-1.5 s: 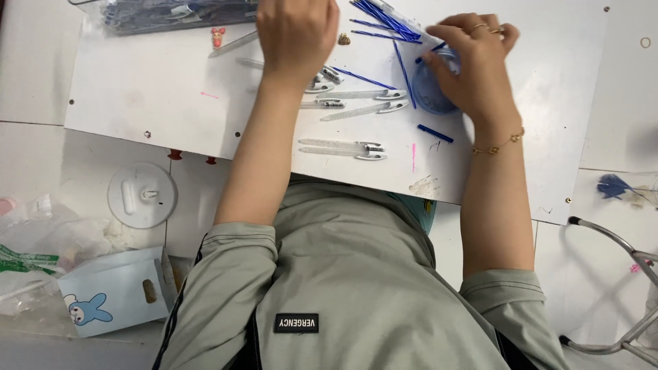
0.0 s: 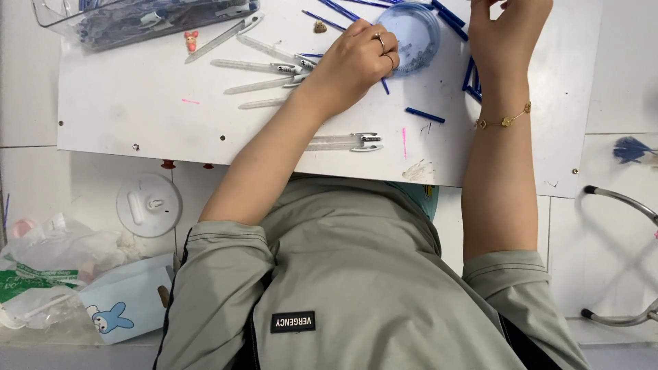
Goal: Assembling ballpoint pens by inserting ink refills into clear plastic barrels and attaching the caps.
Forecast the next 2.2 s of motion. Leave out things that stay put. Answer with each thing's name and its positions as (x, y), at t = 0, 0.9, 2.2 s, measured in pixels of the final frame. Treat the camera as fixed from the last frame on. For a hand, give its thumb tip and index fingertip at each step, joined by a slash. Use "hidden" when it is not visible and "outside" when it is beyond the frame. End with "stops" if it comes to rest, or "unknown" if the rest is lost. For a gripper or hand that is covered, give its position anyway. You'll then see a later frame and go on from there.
left hand: (361, 52)/(384, 65) (394, 68)/(389, 63) (360, 17)/(355, 13)
right hand: outside/(487, 1) outside outside/(420, 2)

